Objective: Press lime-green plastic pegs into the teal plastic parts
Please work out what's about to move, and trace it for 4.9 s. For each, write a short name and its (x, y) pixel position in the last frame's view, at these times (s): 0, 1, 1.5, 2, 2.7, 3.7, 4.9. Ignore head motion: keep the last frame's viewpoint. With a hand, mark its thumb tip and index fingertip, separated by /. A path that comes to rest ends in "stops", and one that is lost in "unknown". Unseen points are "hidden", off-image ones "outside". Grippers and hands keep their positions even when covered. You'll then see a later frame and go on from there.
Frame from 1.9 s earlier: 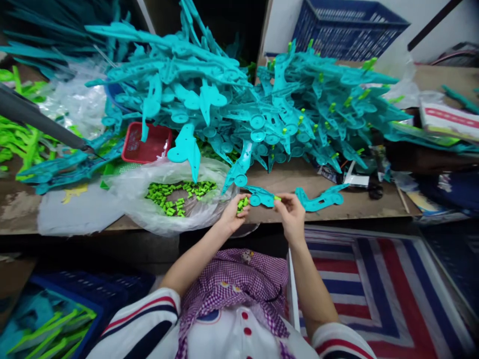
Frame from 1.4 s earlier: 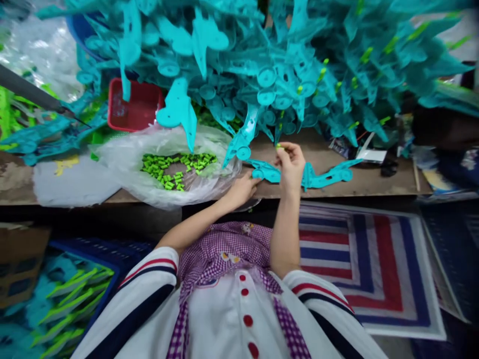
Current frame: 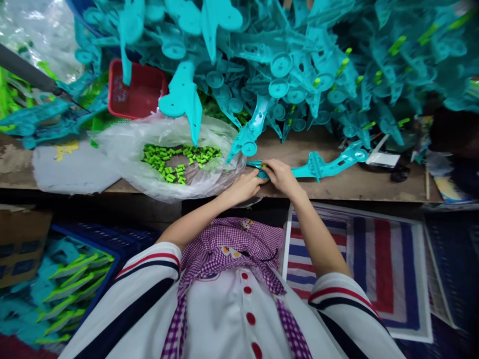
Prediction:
teal plastic part: (313, 167) (314, 175) (314, 175) (312, 175) (303, 181) (302, 184) (311, 186)
left hand: (258, 185)/(269, 182) (258, 186)/(270, 182) (257, 187)/(267, 183) (253, 187)/(262, 182) (297, 172)/(305, 166) (293, 177)/(302, 171) (301, 168)/(313, 160)
right hand: (263, 168)/(259, 167) (269, 172)/(268, 165) (246, 207)/(256, 204) (256, 215)/(254, 218) (361, 175)/(359, 178) (354, 167)/(355, 172) (322, 197)/(319, 185)

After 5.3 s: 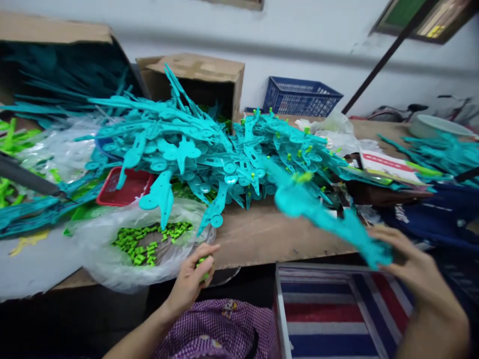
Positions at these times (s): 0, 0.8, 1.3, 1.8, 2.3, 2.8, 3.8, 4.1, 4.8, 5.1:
teal plastic part: (344, 225) (244, 124) hidden hidden hidden hidden hidden hidden hidden hidden
teal plastic part: hidden hidden hidden hidden (150, 121) (284, 245) (259, 236) stops
handful of lime-green pegs: (203, 269) (156, 299) (165, 259) (172, 274) (160, 296) (163, 253) (207, 251) (203, 241) (197, 259) (202, 257)
left hand: (210, 261)/(215, 251) (164, 278)/(174, 279) (169, 248)/(182, 248) (175, 262)/(187, 262) (169, 277)/(182, 275) (166, 236)/(171, 236) (214, 236)/(213, 239) (213, 232)/(209, 235) (207, 251)/(208, 250) (226, 245)/(229, 243)
right hand: (363, 251)/(362, 228) (211, 129)/(215, 126) (216, 129)/(218, 131) (242, 136)/(249, 140) (193, 135)/(200, 120) (309, 256)/(309, 240) (211, 230)/(213, 230) (206, 229)/(209, 226) (233, 230)/(239, 235) (233, 236)/(238, 237)

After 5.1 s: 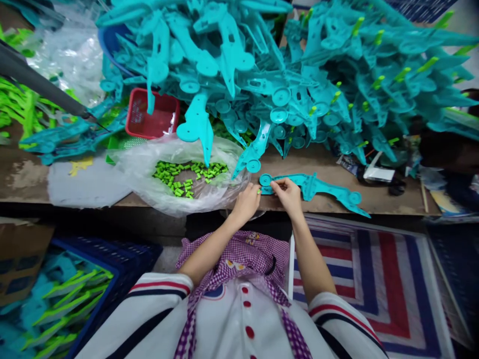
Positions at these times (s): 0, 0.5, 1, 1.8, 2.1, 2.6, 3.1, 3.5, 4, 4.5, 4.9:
teal plastic part: (310, 185) (309, 185) (318, 187) (310, 182) (307, 180) (308, 181) (309, 181) (305, 181) (306, 180) (305, 180) (344, 186)
handful of lime-green pegs: (240, 198) (246, 196) (252, 195) hidden hidden hidden hidden hidden hidden hidden (287, 232)
lime-green peg: hidden (262, 191) (273, 182) (273, 182) (273, 182) (273, 182) (273, 182) (273, 182) (273, 182) (273, 182) (313, 163)
lime-green peg: hidden hidden hidden (378, 208) (363, 192) (358, 198) (355, 198) (352, 201) (351, 199) (353, 199) (415, 230)
left hand: (260, 191)/(262, 189) (259, 193)/(260, 192) (260, 194)/(262, 191) (307, 189)/(305, 182) (301, 188)/(299, 180) (300, 188)/(300, 180) (300, 188)/(299, 179) (300, 189)/(300, 179) (300, 188)/(299, 179) (301, 188)/(300, 180) (294, 230)/(314, 219)
right hand: (271, 183)/(273, 185) (266, 188)/(268, 191) (274, 192)/(278, 183) (371, 202)/(370, 198) (363, 193)/(357, 190) (361, 198)/(355, 194) (357, 198)/(350, 195) (353, 202)/(345, 197) (352, 203)/(345, 197) (347, 207)/(350, 197) (401, 233)/(398, 232)

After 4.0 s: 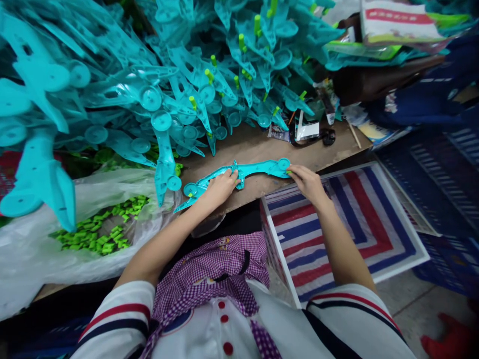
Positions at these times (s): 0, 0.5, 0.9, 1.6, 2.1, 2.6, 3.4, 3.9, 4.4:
teal plastic part: (238, 174) (238, 174) (280, 160) outside hidden hidden hidden hidden hidden
teal plastic part: hidden hidden hidden hidden hidden (1, 4) (240, 183) (244, 196) (240, 189)
handful of lime-green pegs: hidden hidden (174, 283) (172, 265) (166, 260) (150, 287) (161, 240) (199, 259) (195, 247)
lime-green peg: (190, 199) (190, 199) (206, 169) hidden hidden hidden hidden hidden hidden
lime-green peg: (289, 172) (291, 170) (346, 179) hidden hidden hidden hidden hidden hidden
left hand: (239, 182)/(237, 171) (239, 182)/(238, 173) (190, 268)/(201, 250) (175, 252)/(189, 239) (169, 249)/(186, 239) (147, 273)/(167, 261) (160, 231)/(181, 210) (206, 250)/(215, 238) (194, 236)/(203, 215)
right hand: (290, 176)/(284, 171) (289, 180)/(289, 168) (335, 188)/(336, 185) outside (61, 208)/(8, 178) outside (296, 197)/(302, 207) unknown

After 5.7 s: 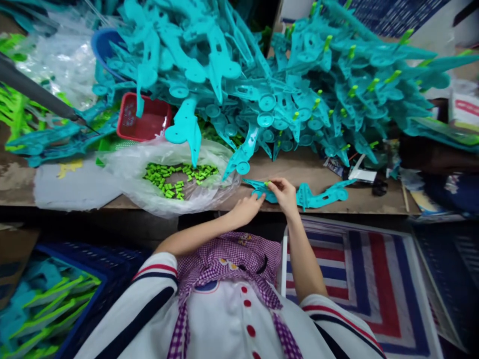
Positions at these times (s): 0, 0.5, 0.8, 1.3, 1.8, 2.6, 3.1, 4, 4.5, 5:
teal plastic part: (304, 195) (302, 194) (305, 192) (306, 198) (299, 194) (296, 195) (295, 195) (297, 195) (330, 217) outside
handful of lime-green pegs: hidden hidden hidden hidden (248, 199) hidden hidden hidden hidden (233, 222)
lime-green peg: (267, 183) (260, 186) (260, 183) (259, 183) (259, 183) (259, 183) (259, 183) (259, 183) (286, 168) outside
left hand: (260, 204)/(267, 194) (257, 202)/(266, 196) (257, 201)/(265, 197) (253, 201)/(262, 195) (254, 181)/(256, 187) (297, 196)/(296, 190) (298, 196)/(296, 191) (299, 194)/(299, 191) (245, 210)/(251, 214) (242, 210)/(247, 218)
right hand: (269, 181)/(269, 179) (261, 186)/(260, 185) (260, 186)/(259, 189) (274, 192)/(275, 182) (250, 205)/(246, 198) (344, 179)/(341, 182) (342, 181)/(339, 182) (317, 202)/(325, 183) (352, 236)/(352, 221) outside

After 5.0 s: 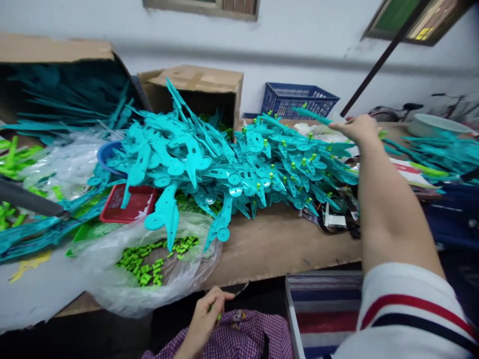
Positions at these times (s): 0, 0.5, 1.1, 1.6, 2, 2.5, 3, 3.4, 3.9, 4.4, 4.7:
teal plastic part: hidden hidden (169, 115) (297, 258) (289, 255) (275, 263) (268, 259) stops
handful of lime-green pegs: (216, 313) (204, 311) (157, 339) (150, 264) (181, 316) (198, 304) (187, 302) (196, 271) hidden hidden hidden
lime-green peg: hidden hidden hidden hidden hidden hidden hidden (240, 256) (236, 254) (230, 259) (231, 259)
left hand: (224, 293)/(232, 301) (215, 294)/(225, 292) (167, 313)/(179, 302) (143, 241)/(144, 244) (185, 295)/(189, 294) (198, 290)/(204, 279) (185, 284)/(191, 277) (212, 264)/(212, 259) (225, 260)/(227, 259) stops
right hand: (326, 118)/(342, 127) (217, 168)/(220, 168) (199, 171)/(214, 156) (329, 270)/(329, 268) (313, 249)/(308, 245) (236, 277)/(235, 260) (184, 303)/(181, 301) (239, 260)/(240, 256) (239, 256)/(237, 252) (230, 255)/(227, 252) (232, 259)/(230, 257)

